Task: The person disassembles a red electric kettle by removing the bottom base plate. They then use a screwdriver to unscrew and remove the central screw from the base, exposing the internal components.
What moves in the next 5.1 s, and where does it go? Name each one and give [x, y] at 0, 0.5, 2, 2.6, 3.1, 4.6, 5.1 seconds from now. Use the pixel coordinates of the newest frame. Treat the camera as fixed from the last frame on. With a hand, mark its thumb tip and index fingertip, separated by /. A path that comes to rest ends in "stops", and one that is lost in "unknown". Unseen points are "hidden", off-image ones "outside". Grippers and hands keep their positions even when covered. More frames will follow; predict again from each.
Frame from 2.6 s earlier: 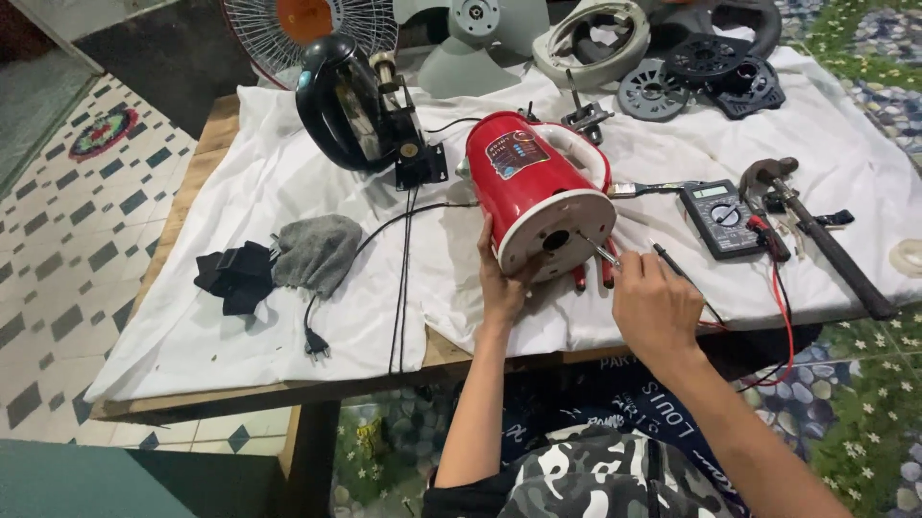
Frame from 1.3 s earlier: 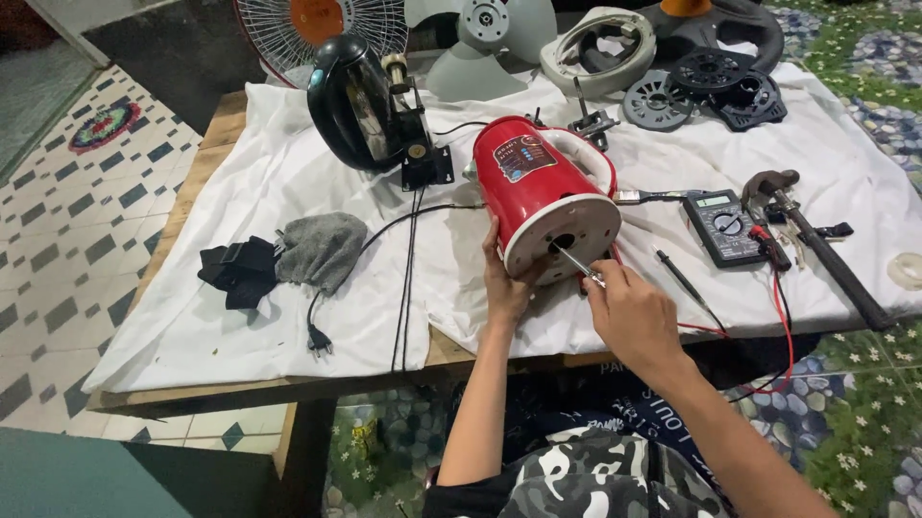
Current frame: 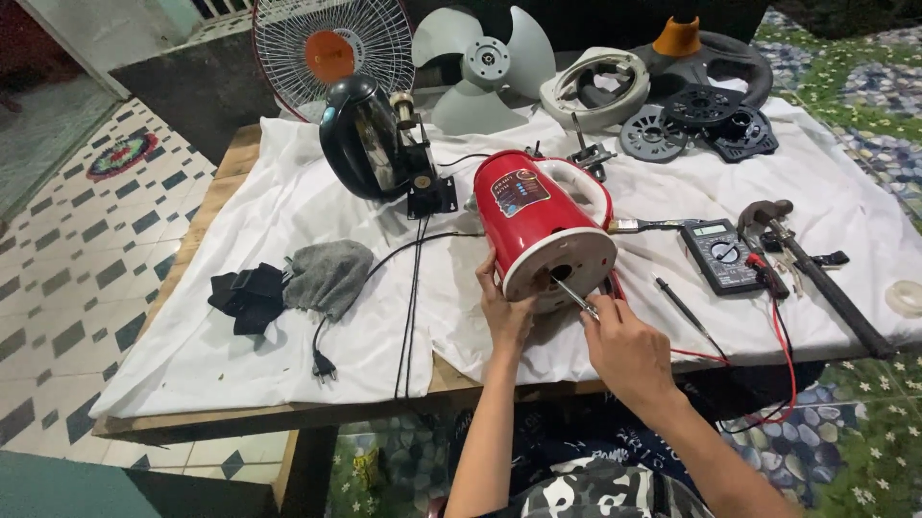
clear-handled screwdriver: [582, 302] [579, 300] [570, 294] [566, 290] [566, 292] stops
right hand: [582, 318]/[589, 307] [580, 316]/[589, 305] [599, 325]/[577, 296] [596, 327]/[577, 299] [596, 323]/[571, 296] [583, 311]/[581, 302] [578, 321]/[579, 305]

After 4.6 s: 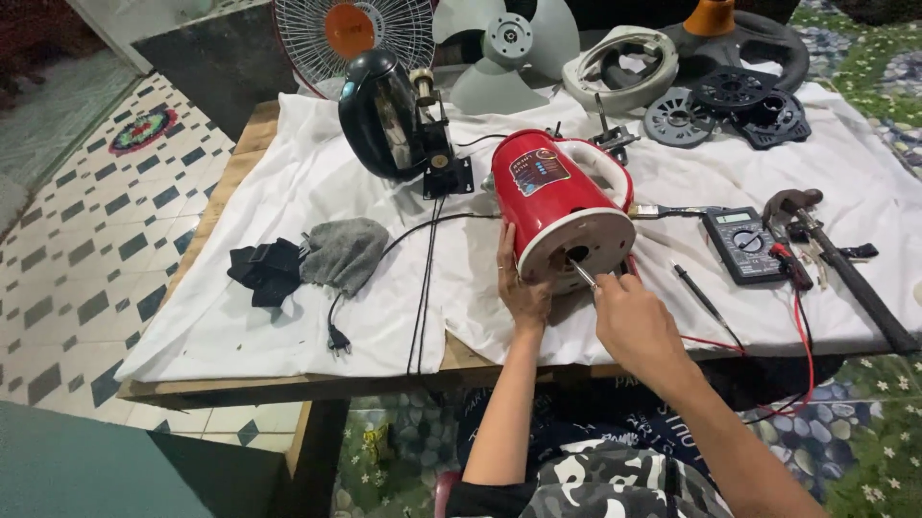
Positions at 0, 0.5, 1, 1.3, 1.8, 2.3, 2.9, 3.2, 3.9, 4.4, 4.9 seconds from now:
left hand: [566, 253]/[512, 223] [565, 252]/[512, 223] [567, 254]/[512, 224] [568, 253]/[512, 224] [566, 253]/[512, 224] [565, 255]/[512, 225] [565, 254]/[511, 224] [564, 252]/[511, 224] [562, 253]/[509, 224] [563, 273]/[512, 226] [560, 260]/[514, 226]
right hand: [601, 294]/[599, 286] [595, 304]/[598, 288] [574, 316]/[592, 287] [604, 296]/[598, 283] [603, 305]/[592, 288] [595, 312]/[591, 294] [599, 306]/[593, 284] [590, 297]/[595, 286] [578, 294]/[588, 274] [574, 261]/[576, 257] [573, 260]/[573, 254]

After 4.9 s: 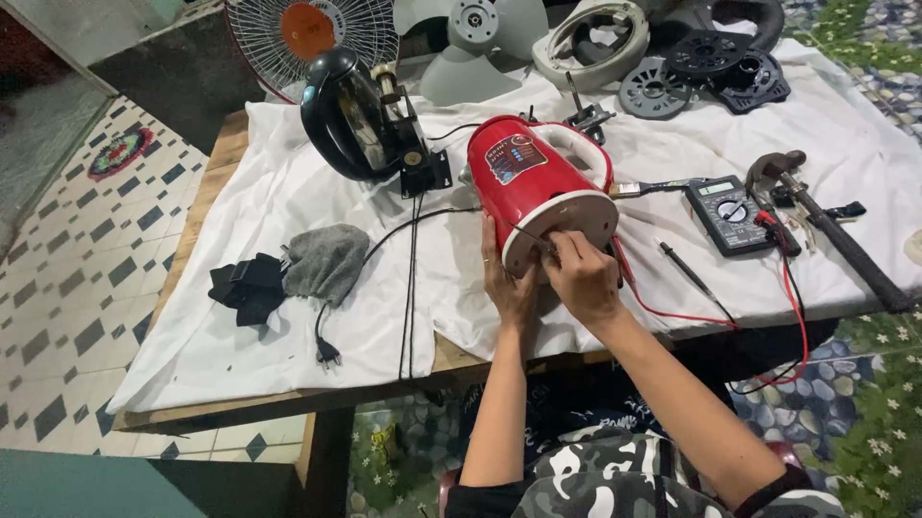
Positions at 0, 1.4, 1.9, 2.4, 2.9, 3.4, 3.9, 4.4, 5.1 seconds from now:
clear-handled screwdriver: hidden [625, 251] [653, 245] [627, 229] [619, 238] [675, 228] [671, 235] [682, 243] [682, 243]
left hand: [540, 247]/[490, 217] [551, 248]/[490, 215] [553, 249]/[486, 208] [547, 254]/[486, 202] [537, 265]/[480, 201] [548, 256]/[477, 206] [548, 258]/[478, 207] stops
right hand: [554, 245]/[552, 240] [614, 268]/[619, 263] [649, 250]/[655, 239] [604, 233]/[612, 205] [590, 248]/[605, 216] [654, 235]/[661, 211] [677, 247]/[675, 235] [650, 281]/[645, 264] [648, 279]/[649, 265]

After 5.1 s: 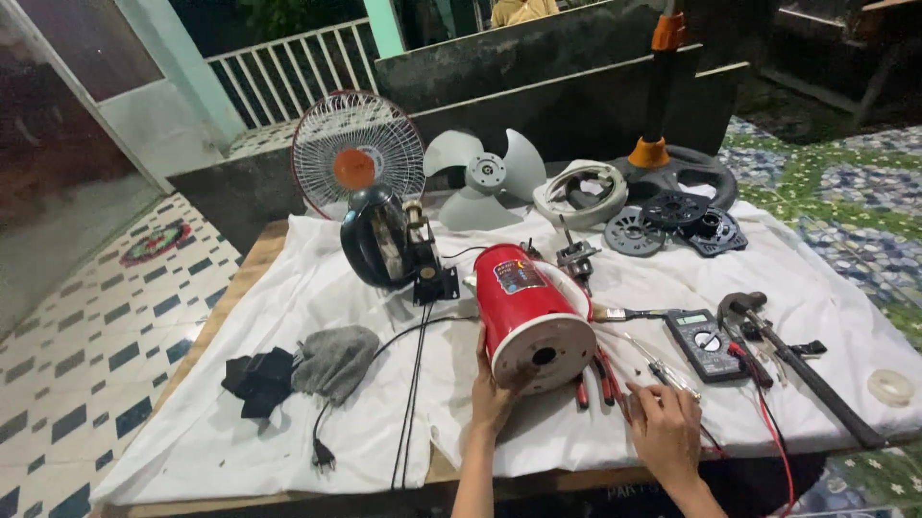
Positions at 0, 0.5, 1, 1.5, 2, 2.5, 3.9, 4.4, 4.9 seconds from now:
right hand: [631, 399]/[631, 385] [631, 397]/[631, 383] [630, 398]/[633, 386] [666, 382]/[660, 371] [634, 374]/[635, 373] [556, 382]/[550, 375] [543, 385]/[550, 375] [548, 383]/[558, 364] [546, 378]/[560, 361]

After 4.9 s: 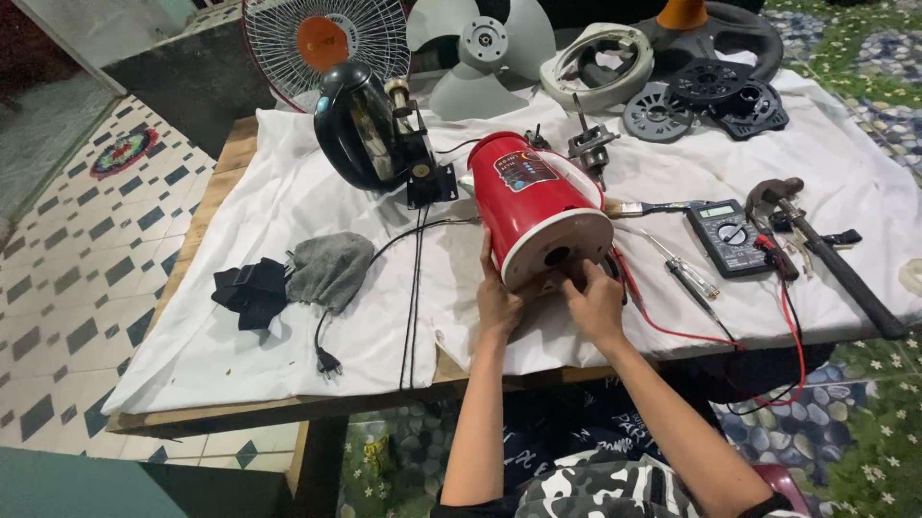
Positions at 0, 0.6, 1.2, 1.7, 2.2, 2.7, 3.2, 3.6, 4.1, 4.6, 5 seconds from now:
clear-handled screwdriver: [680, 263] [680, 263] [702, 254] [593, 294] [591, 292] [583, 295] [587, 305] [586, 303] [585, 307] [586, 288] [576, 306]
left hand: [547, 279]/[487, 226] [548, 274]/[486, 225] [547, 272]/[489, 228] [557, 276]/[488, 222] [555, 274]/[488, 220] [546, 272]/[487, 218] [545, 272]/[491, 228] [547, 275]/[491, 229] [536, 276]/[490, 231] [523, 285]/[489, 231] [530, 280]/[489, 221]
right hand: [560, 280]/[576, 261] [665, 285]/[670, 272] [704, 266]/[710, 264] [612, 319]/[606, 298] [604, 315]/[599, 296] [596, 318]/[592, 296] [591, 322]/[594, 287] [589, 311]/[590, 300] [580, 320]/[587, 303] [586, 308]/[590, 297] [566, 329]/[581, 301]

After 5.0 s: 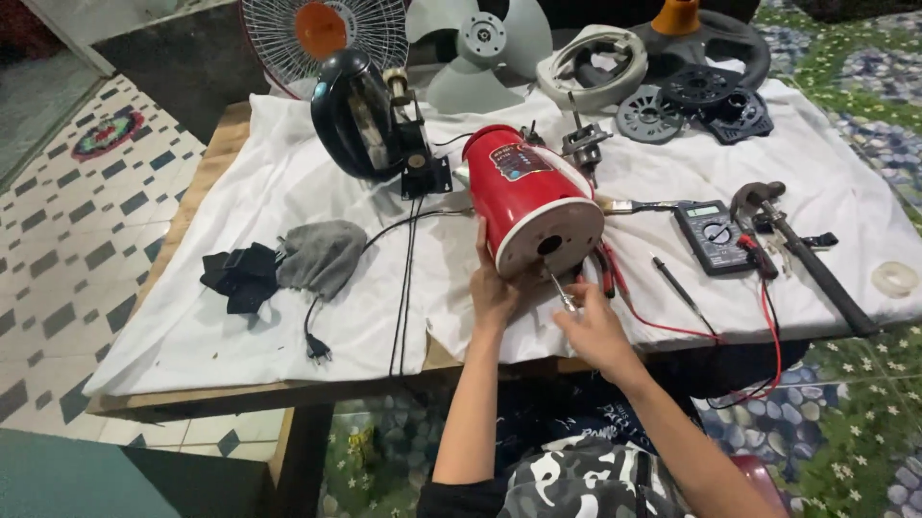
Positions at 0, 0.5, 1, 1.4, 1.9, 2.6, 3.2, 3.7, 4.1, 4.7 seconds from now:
left hand: [520, 271]/[481, 211] [534, 266]/[481, 214] [539, 265]/[485, 220] [544, 266]/[484, 221] [531, 270]/[481, 222] [518, 281]/[483, 217] [546, 266]/[482, 220] stops
right hand: [553, 319]/[568, 294] [568, 295]/[574, 285] [583, 297]/[578, 281] [576, 310]/[581, 292] [572, 304]/[577, 289] [568, 304]/[575, 295] [562, 317]/[570, 295] [570, 288]/[567, 285] [572, 310]/[574, 291] [574, 294]/[577, 287]

